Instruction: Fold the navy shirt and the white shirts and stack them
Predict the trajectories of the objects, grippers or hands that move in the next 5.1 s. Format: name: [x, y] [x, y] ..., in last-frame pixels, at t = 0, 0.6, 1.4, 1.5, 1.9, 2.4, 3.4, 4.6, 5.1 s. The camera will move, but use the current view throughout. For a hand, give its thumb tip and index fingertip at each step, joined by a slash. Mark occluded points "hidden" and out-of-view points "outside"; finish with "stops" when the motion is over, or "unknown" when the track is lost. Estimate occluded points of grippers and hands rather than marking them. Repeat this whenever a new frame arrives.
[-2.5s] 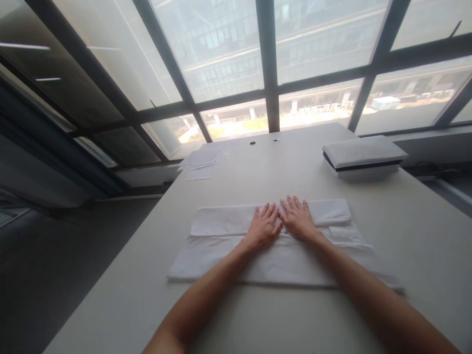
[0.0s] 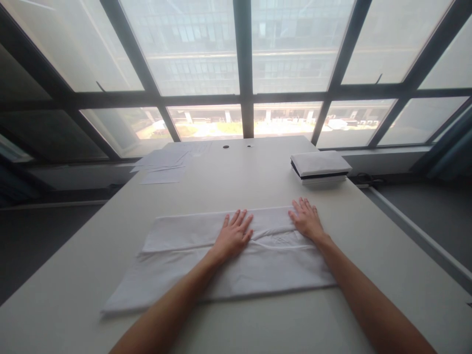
white shirt: [232, 256] [235, 256] [234, 254] [233, 254] [230, 256] [228, 255] [209, 255] stops
left hand: [251, 231]/[252, 216] [248, 227]/[246, 212] [221, 220]/[214, 208] [246, 226]/[241, 212] [273, 244]/[272, 226] unknown
right hand: [291, 211]/[294, 201] [291, 212]/[294, 201] [293, 209]/[294, 201] [299, 206]/[298, 199] [319, 223]/[317, 230] [316, 232]/[313, 232] [269, 220]/[263, 214] [247, 270]/[254, 239] [259, 246]/[257, 225]

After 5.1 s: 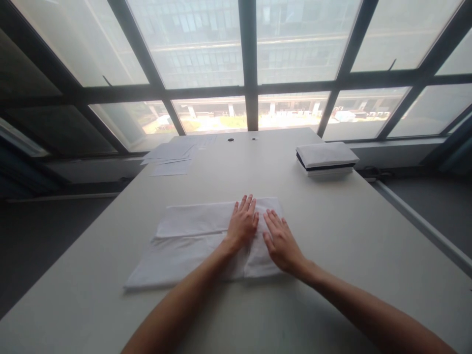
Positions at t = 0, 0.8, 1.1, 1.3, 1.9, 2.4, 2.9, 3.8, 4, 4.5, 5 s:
left hand: [258, 214]/[257, 200] [265, 222]/[263, 207] [265, 221]/[263, 207] [266, 222]/[262, 207] [265, 222]/[263, 208] [266, 224]/[262, 207] [265, 224]/[262, 207] [262, 222]/[260, 206] [261, 222]/[260, 206] [257, 214]/[253, 201] [251, 210]/[252, 198]
right hand: [264, 233]/[262, 214] [274, 215]/[273, 199] [269, 241]/[266, 220] [269, 239]/[267, 219] [270, 232]/[267, 217] [282, 193]/[268, 187] [275, 185]/[266, 179] [267, 222]/[267, 207] [272, 251]/[274, 228] [268, 228]/[271, 211] [256, 242]/[257, 222]

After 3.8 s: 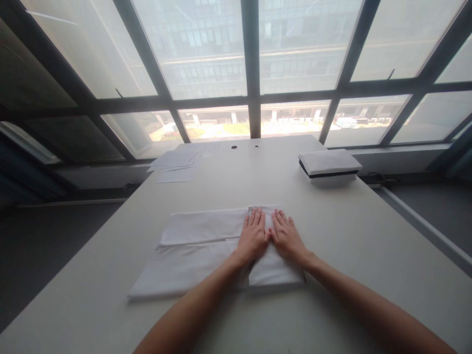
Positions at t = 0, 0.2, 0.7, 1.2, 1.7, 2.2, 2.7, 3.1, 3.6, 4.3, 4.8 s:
left hand: [266, 230]/[264, 214] [266, 230]/[264, 214] [261, 221]/[258, 208] [256, 217]/[256, 205] [260, 221]/[260, 209] [264, 225]/[260, 208] [265, 224]/[261, 211] [236, 201]/[239, 194] [253, 221]/[253, 208] [251, 219]/[249, 207] [231, 225]/[226, 211]
right hand: [271, 229]/[272, 215] [277, 260]/[279, 236] [272, 236]/[276, 218] [261, 251]/[261, 230] [243, 321]/[232, 290] [270, 229]/[273, 212] [270, 216]/[271, 205] [266, 224]/[266, 210] [251, 248]/[255, 226] [257, 238]/[256, 221] [258, 238]/[256, 222]

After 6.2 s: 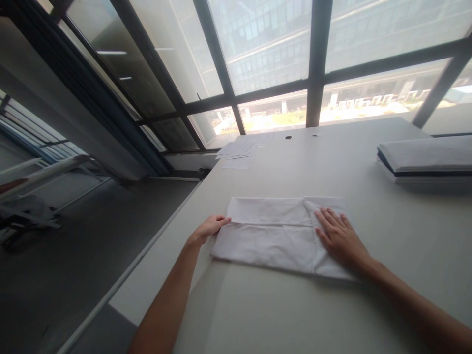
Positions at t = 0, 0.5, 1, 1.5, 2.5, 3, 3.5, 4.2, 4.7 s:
white shirt: [280, 233] [286, 232] [305, 234] [305, 234] [306, 234] [304, 233] [303, 235] [309, 236] [310, 235]
left hand: [233, 219]/[229, 224] [246, 206]/[245, 204] [299, 218]/[294, 217] [298, 238]/[298, 217] [290, 245]/[301, 228] [299, 213]/[298, 199] [291, 212]/[290, 199] [300, 221]/[303, 205] [289, 203]/[290, 193]
right hand: [319, 229]/[315, 213] [318, 229]/[315, 212] [317, 228]/[314, 212] [317, 228]/[314, 212] [318, 228]/[315, 212] [318, 228]/[315, 212] [313, 233]/[306, 214] [282, 323]/[273, 266] [282, 319]/[273, 265]

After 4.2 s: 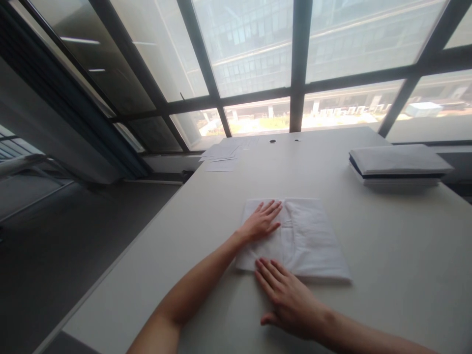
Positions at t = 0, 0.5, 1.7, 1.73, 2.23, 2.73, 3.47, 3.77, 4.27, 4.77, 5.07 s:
white shirt: [289, 237] [290, 236] [283, 238] [284, 238] [284, 234] [283, 235] [288, 234] [287, 235] [286, 234] [283, 234] [272, 234]
left hand: [281, 223]/[284, 207] [271, 205]/[272, 196] [271, 224]/[272, 208] [274, 220]/[276, 206] [282, 208]/[282, 198] [288, 216]/[287, 203] [296, 224]/[288, 207] [295, 228]/[287, 208] [293, 229]/[291, 211] [284, 218]/[284, 206] [264, 203]/[270, 202]
right hand: [261, 327]/[253, 270] [262, 323]/[254, 269] [295, 236]/[284, 220] [296, 233]/[288, 217] [290, 240]/[289, 219] [289, 239]/[289, 218] [329, 213]/[329, 210] [322, 219]/[323, 215] [319, 223]/[315, 221] [309, 216]/[308, 208] [276, 211]/[282, 200]

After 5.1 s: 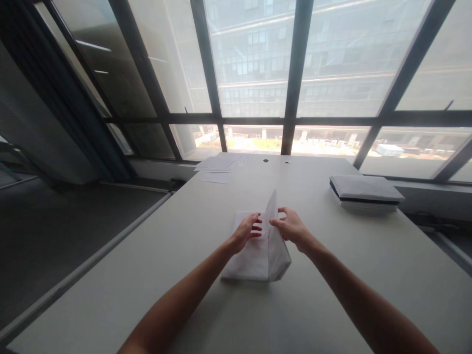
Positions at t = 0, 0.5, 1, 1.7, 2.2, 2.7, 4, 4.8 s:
white shirt: [262, 244] [247, 246] [246, 246] [245, 243] [269, 252] [270, 247] [283, 256] [275, 256]
left hand: [257, 214]/[261, 214] [241, 223]/[247, 223] [235, 221]/[239, 218] [244, 225]/[247, 215] [264, 228]/[268, 218] [262, 219]/[261, 211] [250, 237]/[256, 230] [252, 230]/[262, 221]
right hand: [268, 220]/[273, 212] [259, 218]/[259, 212] [247, 229]/[252, 216] [234, 265]/[238, 239] [273, 237]/[278, 224] [275, 261]/[276, 237] [266, 252]/[257, 238] [287, 238]/[283, 227]

